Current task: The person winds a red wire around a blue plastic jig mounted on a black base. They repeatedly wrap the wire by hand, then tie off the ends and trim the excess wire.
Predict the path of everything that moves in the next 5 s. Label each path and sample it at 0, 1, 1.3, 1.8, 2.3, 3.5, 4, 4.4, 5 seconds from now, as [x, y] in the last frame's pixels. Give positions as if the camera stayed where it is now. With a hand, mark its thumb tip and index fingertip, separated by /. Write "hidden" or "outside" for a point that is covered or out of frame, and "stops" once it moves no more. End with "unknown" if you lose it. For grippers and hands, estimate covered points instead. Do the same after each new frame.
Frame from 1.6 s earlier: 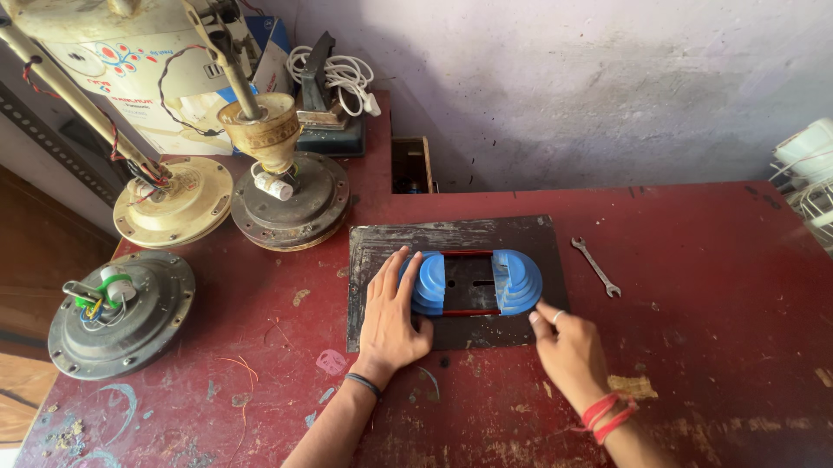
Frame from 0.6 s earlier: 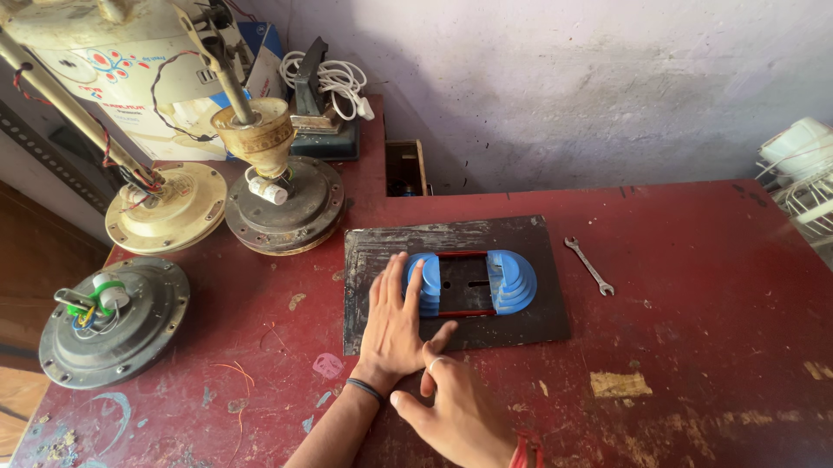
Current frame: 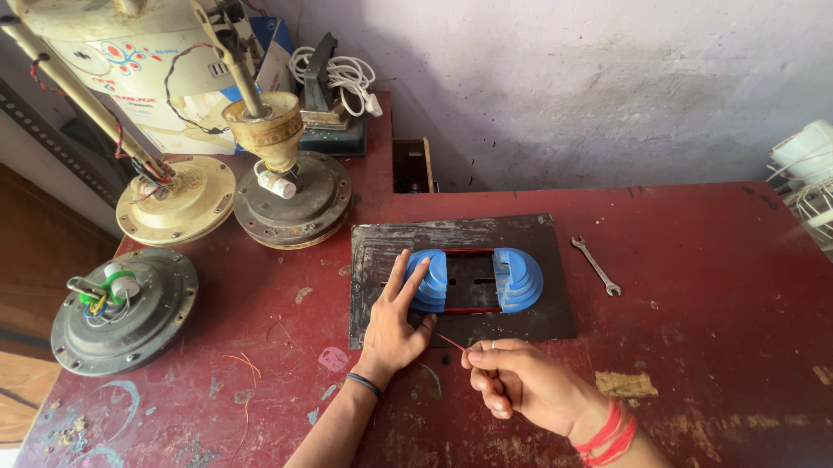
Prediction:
blue plastic jig on black base: [467, 281] [465, 282] [462, 282] [465, 282] [466, 284] [467, 282] [465, 314] [465, 314] [469, 281]
thin red wire: [453, 342] [471, 312] [469, 311] [472, 312] [473, 314] [470, 312] [451, 346] [452, 341] [475, 311]
left hand: [428, 320]/[425, 259] [402, 300]/[401, 260] [388, 286]/[392, 266] [396, 302]/[403, 268] [447, 322]/[412, 253] [457, 334]/[412, 253] [452, 313]/[401, 254] [433, 306]/[409, 253] [450, 319]/[405, 265]
right hand: [477, 353]/[473, 368] [435, 213]/[456, 211] [437, 210]/[460, 205] [503, 242]/[513, 237] [541, 262]/[540, 263] [447, 352]/[459, 330] [390, 412]/[409, 387] [423, 388]/[423, 357] [456, 351]/[459, 342]

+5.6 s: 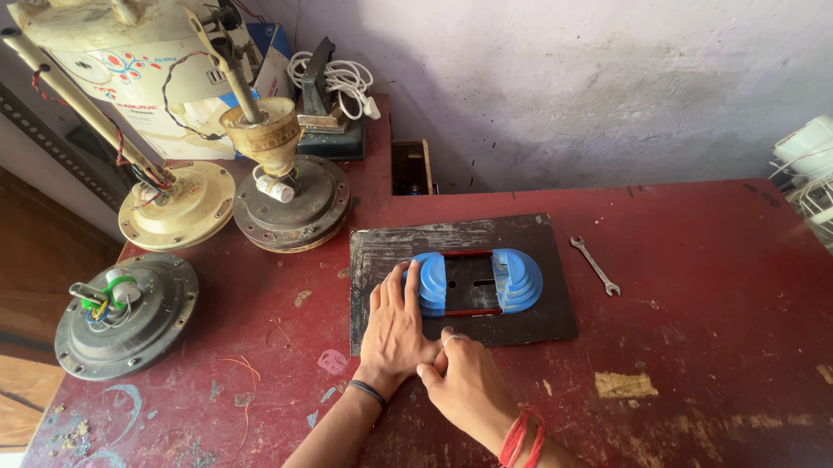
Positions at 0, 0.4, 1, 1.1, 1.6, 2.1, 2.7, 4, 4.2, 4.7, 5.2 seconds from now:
blue plastic jig on black base: [467, 282] [467, 300] [463, 296] [467, 285] [470, 278] [467, 279] stops
thin red wire: [471, 312] [474, 331] [463, 326] [472, 314] [479, 307] [475, 308] [475, 307] [471, 267] [464, 257] [476, 307] [475, 307]
left hand: [453, 330]/[408, 258] [464, 323]/[408, 262] [439, 329]/[403, 262] [449, 317]/[404, 261] [455, 330]/[413, 265] [464, 337]/[413, 263] [469, 353]/[413, 263] [400, 309]/[404, 261] [395, 298]/[400, 262] [393, 283]/[393, 267] [390, 277]/[384, 270]
right hand: [422, 365]/[442, 334] [413, 372]/[436, 350] [437, 375]/[437, 369] [439, 368]/[440, 362] [453, 365]/[458, 371] [439, 361]/[446, 370] [435, 396]/[435, 398] [520, 265]/[501, 278] [490, 251]/[487, 251] [479, 206]/[508, 211] [477, 223]/[511, 231]

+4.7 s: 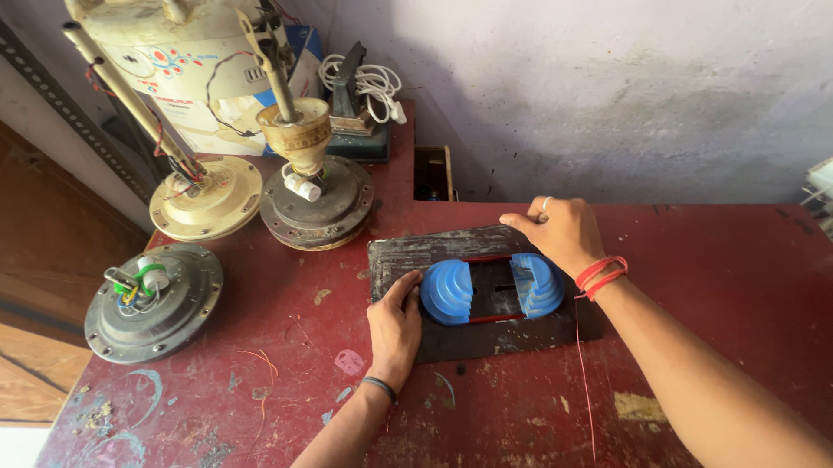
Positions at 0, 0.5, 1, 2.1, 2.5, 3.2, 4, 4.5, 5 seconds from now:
thin red wire: [496, 319] [493, 318] [491, 324] [492, 323] [494, 324] [494, 324] [480, 337] [492, 269] [491, 322]
left hand: [413, 288]/[415, 272] [411, 281]/[405, 274] [413, 277]/[407, 274] [411, 292]/[422, 271] [439, 324]/[443, 261] [484, 333]/[439, 263] [432, 326]/[445, 276] [415, 299]/[421, 269] [409, 288]/[415, 268]
right hand: [506, 217]/[534, 224] [501, 233]/[535, 244] [513, 244]/[542, 255] [556, 339]/[555, 321] [480, 353]/[493, 339] [433, 391]/[462, 343] [523, 347]/[504, 361] [527, 257]/[525, 249] [497, 210]/[505, 207]

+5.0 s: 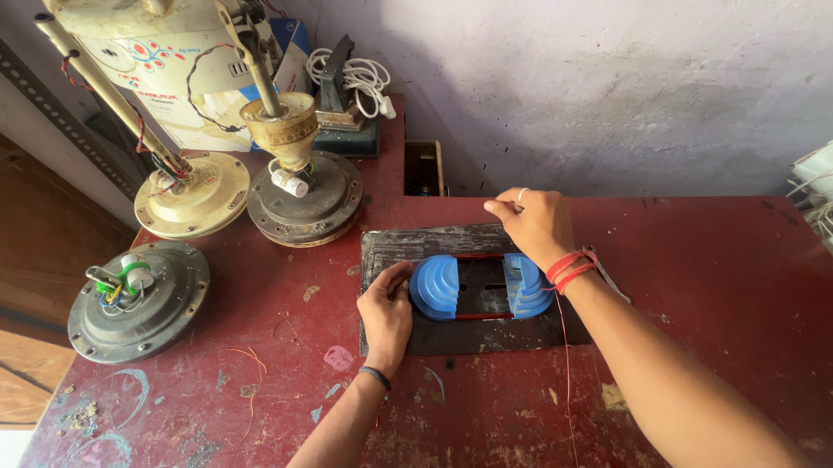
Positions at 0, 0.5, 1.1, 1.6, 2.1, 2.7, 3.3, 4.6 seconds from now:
thin red wire: [484, 316] [486, 317] [485, 319] [483, 318] [483, 319] [484, 320] [486, 320] [440, 244]
left hand: [402, 283]/[407, 263] [406, 278]/[405, 270] [406, 282]/[410, 272] [403, 294]/[414, 271] [415, 300]/[415, 272] [468, 337]/[430, 256] [466, 328]/[436, 259] [426, 311]/[428, 267]
right hand: [489, 204]/[497, 201] [493, 223]/[516, 230] [529, 251]/[544, 261] [567, 298]/[561, 288] [529, 336]/[539, 323] [454, 365]/[465, 346] [443, 367]/[454, 368] [453, 219]/[455, 215]

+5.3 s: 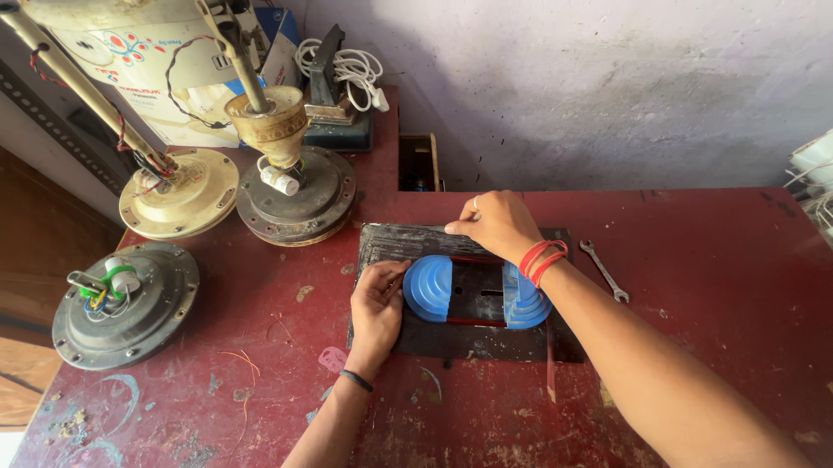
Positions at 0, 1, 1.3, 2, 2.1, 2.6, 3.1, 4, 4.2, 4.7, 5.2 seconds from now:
thin red wire: [475, 322] [475, 325] [476, 324] [484, 317] [486, 313] [483, 312] [484, 311] [484, 312] [483, 313] [482, 313] [473, 255]
left hand: [400, 295]/[403, 268] [392, 287]/[397, 281] [395, 298]/[404, 281] [464, 327]/[428, 253] [462, 326]/[429, 254] [454, 321]/[432, 250] [455, 320]/[432, 248] [460, 322]/[440, 254] [451, 325]/[441, 255] [432, 322]/[442, 256] [408, 308]/[425, 258]
right hand: [448, 228]/[463, 224] [462, 244]/[487, 248] [486, 251]/[515, 259] [550, 249]/[559, 256] [543, 242]/[552, 249] [554, 260]/[557, 257] [531, 327]/[537, 313] [428, 379]/[446, 338] [436, 368]/[443, 327] [531, 312]/[518, 330] [509, 247]/[496, 257]

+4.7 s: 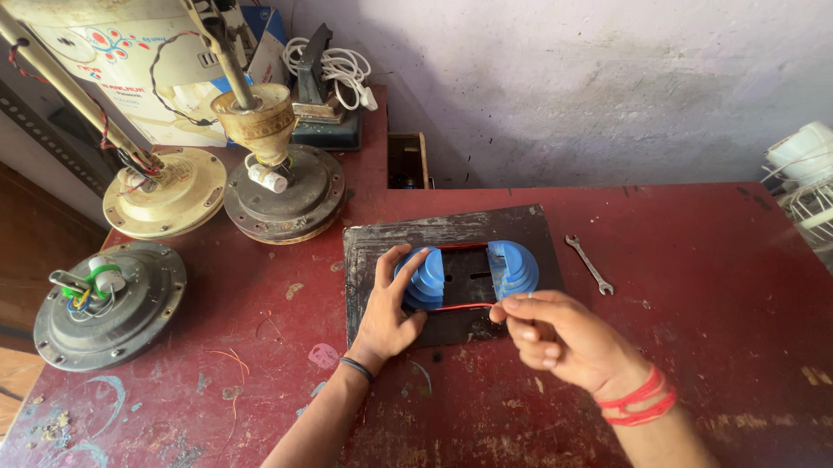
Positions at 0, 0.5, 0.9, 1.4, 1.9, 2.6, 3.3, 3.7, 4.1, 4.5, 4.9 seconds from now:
thin red wire: [466, 306] [455, 247] [466, 304] [468, 307] stops
left hand: [417, 315]/[427, 250] [394, 303]/[411, 253] [384, 282]/[391, 246] [387, 266]/[384, 256] [383, 271]/[391, 260] [448, 322]/[416, 240] stops
right hand: [513, 304]/[501, 321] [490, 238]/[478, 249] [476, 200]/[479, 195] [478, 219]/[500, 220] [510, 241]/[525, 241] [538, 259]/[535, 259] [539, 309]/[539, 297] [524, 324]/[530, 309] [513, 332]/[522, 315] [482, 341]/[494, 325] [448, 351]/[463, 331]

